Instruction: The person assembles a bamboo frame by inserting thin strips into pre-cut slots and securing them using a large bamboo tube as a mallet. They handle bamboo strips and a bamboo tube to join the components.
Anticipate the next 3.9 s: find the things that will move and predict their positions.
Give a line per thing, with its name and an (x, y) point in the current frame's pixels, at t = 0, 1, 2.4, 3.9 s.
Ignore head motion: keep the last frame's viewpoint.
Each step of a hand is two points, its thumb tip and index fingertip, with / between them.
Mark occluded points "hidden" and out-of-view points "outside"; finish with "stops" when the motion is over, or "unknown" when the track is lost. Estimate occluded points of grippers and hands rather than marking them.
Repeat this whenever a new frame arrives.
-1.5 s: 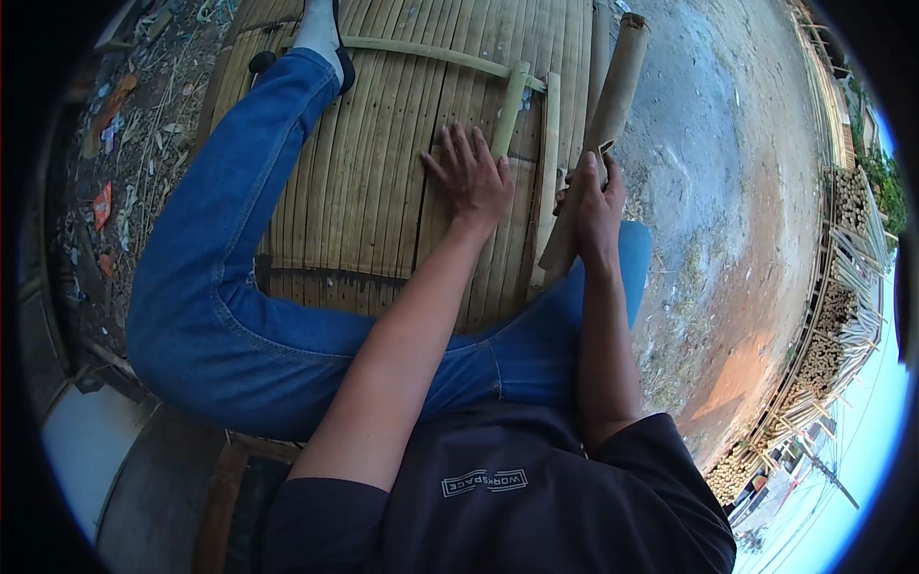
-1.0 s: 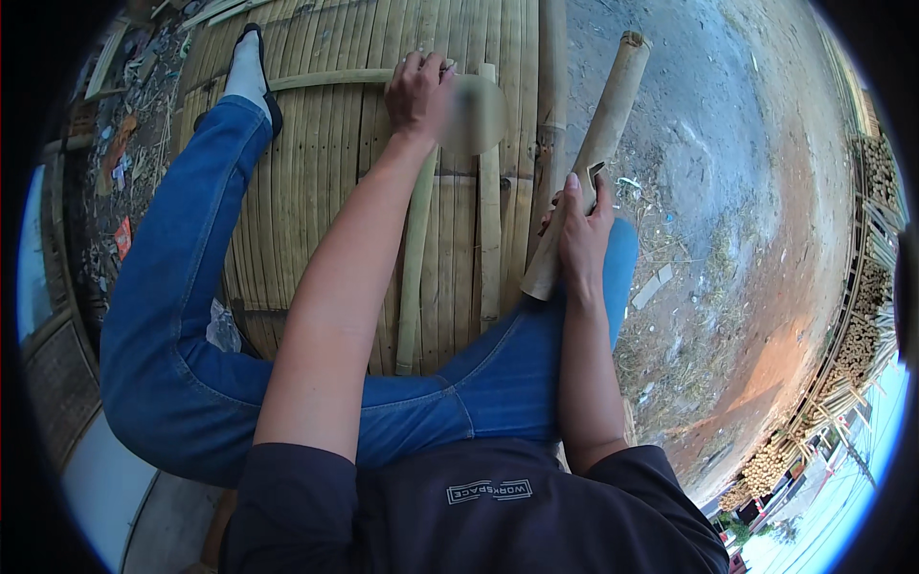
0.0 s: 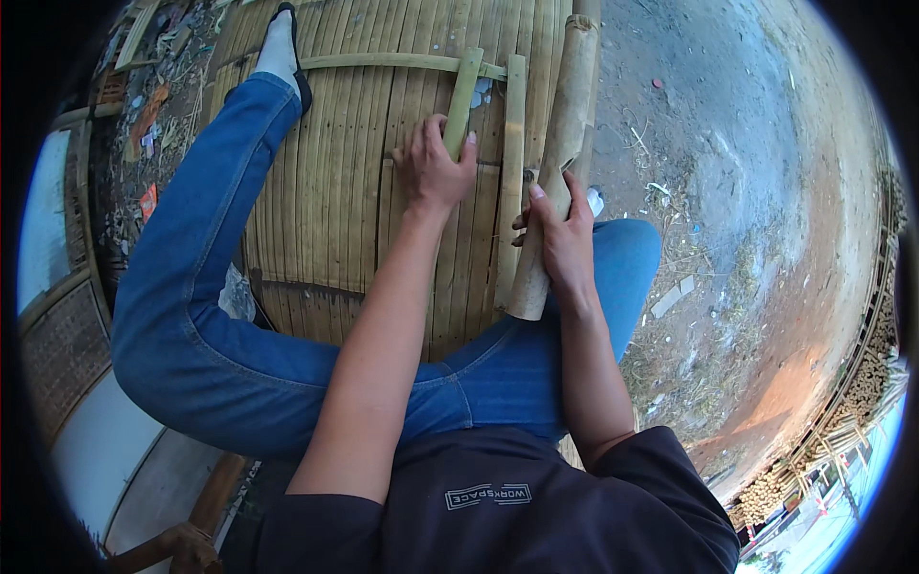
large bamboo tube: (557, 165) (510, 180) (507, 192) (487, 198)
right hand: (531, 186)/(556, 170) (479, 218)/(515, 191) (472, 221)/(505, 201) (465, 229)/(498, 203)

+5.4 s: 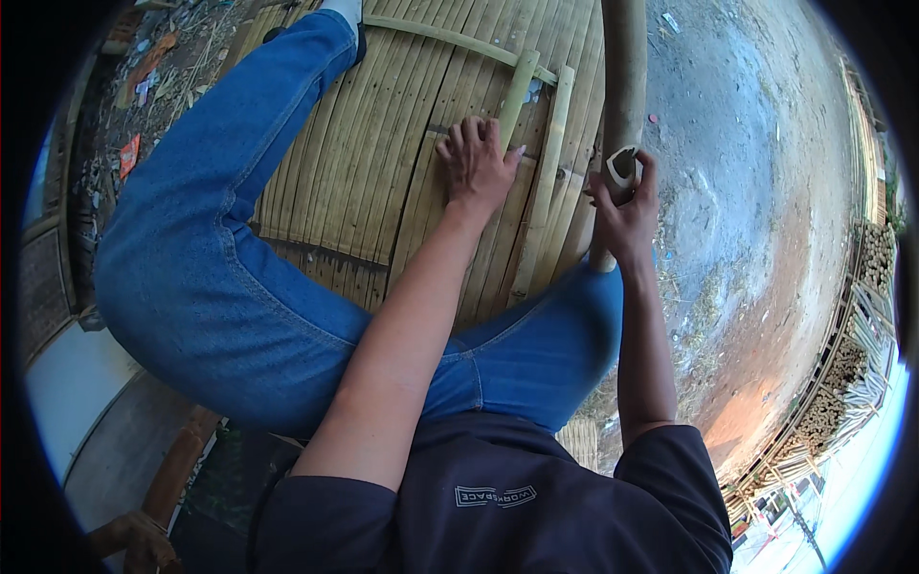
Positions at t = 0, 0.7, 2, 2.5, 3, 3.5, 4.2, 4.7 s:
large bamboo tube: (622, 132) (588, 108) (587, 94) (577, 85) (570, 92) (570, 80) (670, 123) (541, 172)
left hand: (520, 149)/(492, 124) (514, 144)/(469, 106) unknown
right hand: (596, 171)/(625, 152) (608, 138)/(627, 123) (602, 128)/(624, 118) (595, 120)/(618, 110) (598, 128)/(620, 114) (601, 134)/(617, 110) (647, 148)/(662, 137) (522, 195)/(542, 183)

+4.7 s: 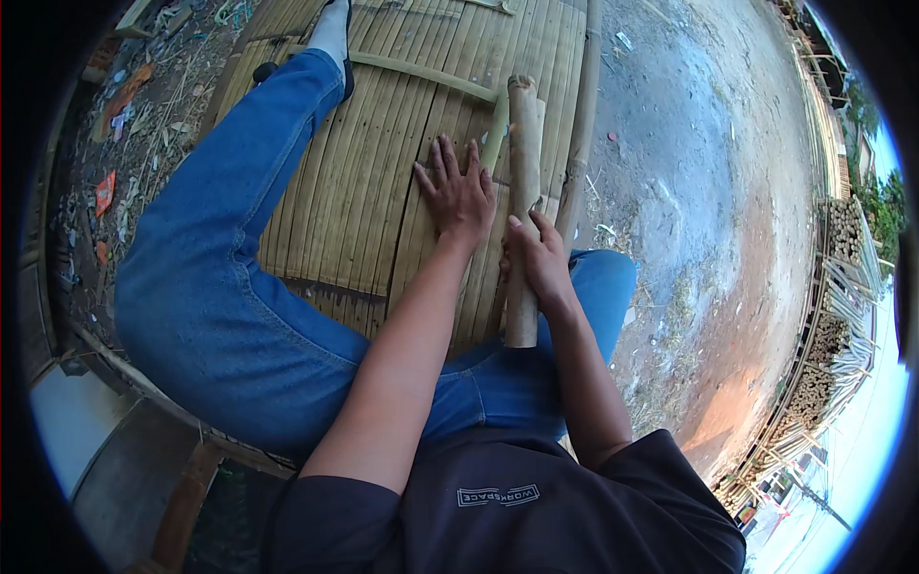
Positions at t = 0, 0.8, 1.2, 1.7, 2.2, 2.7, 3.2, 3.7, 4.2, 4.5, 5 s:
large bamboo tube: (524, 201) (524, 209) (531, 207) (516, 212) (521, 211) (531, 211) (643, 130) (643, 104) (599, 114) (572, 117) (608, 111)
right hand: (510, 222)/(524, 211) (515, 224)/(520, 216) (510, 223)/(518, 212) (502, 231)/(511, 222) (500, 230)/(506, 221) (493, 230)/(507, 212) (607, 170)/(641, 150) (617, 150)/(639, 123) (597, 163)/(623, 130) (593, 155)/(607, 124) (601, 156)/(618, 126)

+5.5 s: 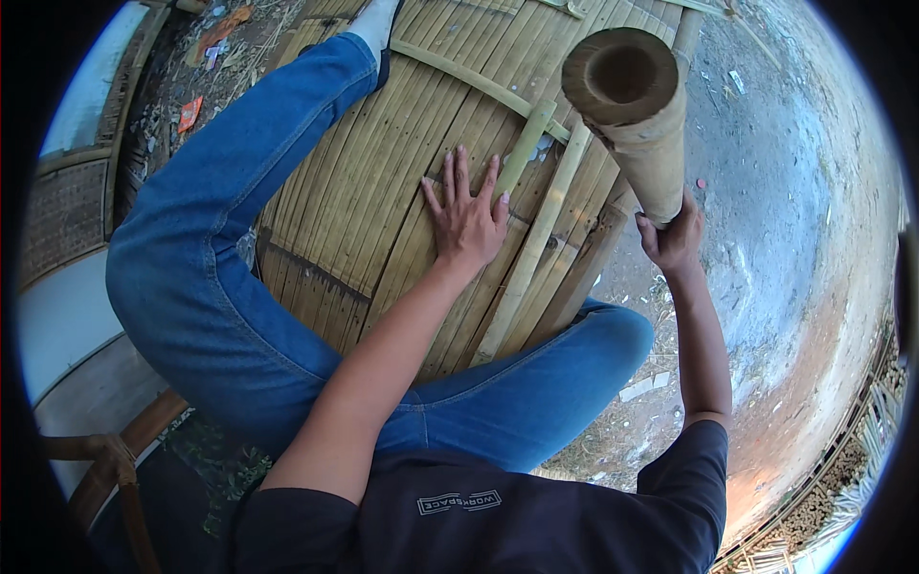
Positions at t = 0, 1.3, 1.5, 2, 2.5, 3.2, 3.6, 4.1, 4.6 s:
large bamboo tube: (650, 165) (606, 170) (622, 148) (597, 156) (679, 165) (628, 169) (703, 185) (625, 181) (636, 186)
right hand: (628, 210)/(662, 175) (619, 220)/(643, 181) (620, 212)/(650, 172) (614, 214)/(636, 181) (648, 223)/(680, 195) (627, 227)/(657, 195) (624, 245)/(659, 213) (620, 232)/(644, 217) (617, 240)/(646, 210)

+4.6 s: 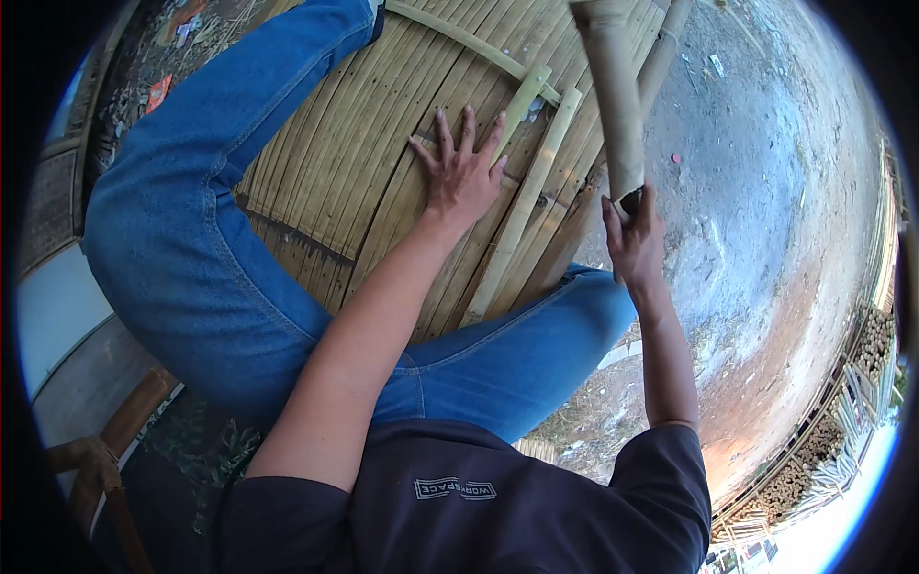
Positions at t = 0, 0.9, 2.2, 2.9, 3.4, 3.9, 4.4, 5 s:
large bamboo tube: (623, 151) (555, 204) (546, 207) (535, 207) (552, 209) (548, 186) (606, 171) (617, 203)
right hand: (605, 202)/(632, 174) (541, 217)/(536, 219) (530, 219)/(522, 230) (521, 221)/(518, 232) (515, 225)/(530, 225) (523, 212)/(556, 212) (584, 180)/(599, 185) (606, 207)/(609, 207)

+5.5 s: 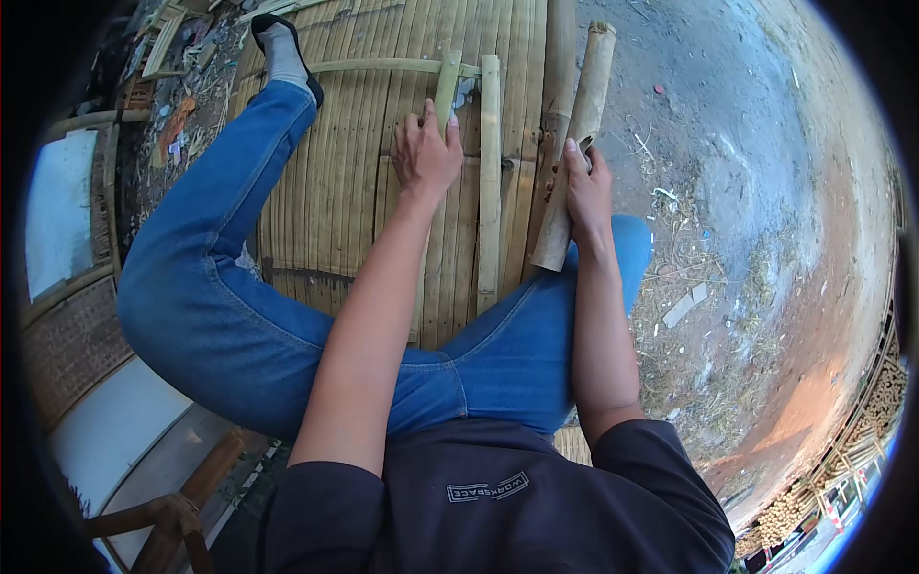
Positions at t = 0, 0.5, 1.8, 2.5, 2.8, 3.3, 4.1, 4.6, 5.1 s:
large bamboo tube: (580, 138) (572, 138) (623, 169) (619, 159) (608, 157) stops
frame of thin bamboo strips: (445, 90) (438, 91) (244, 11) (324, 199) (325, 193) (331, 167) (316, 85) outside outside
left hand: (449, 122)/(425, 97) (446, 79)/(411, 59) unknown
right hand: (569, 140)/(566, 147) (561, 141)/(557, 145) (628, 166)/(605, 171) (614, 160)/(599, 166) (604, 159)/(589, 166) (599, 159)/(586, 168) stops

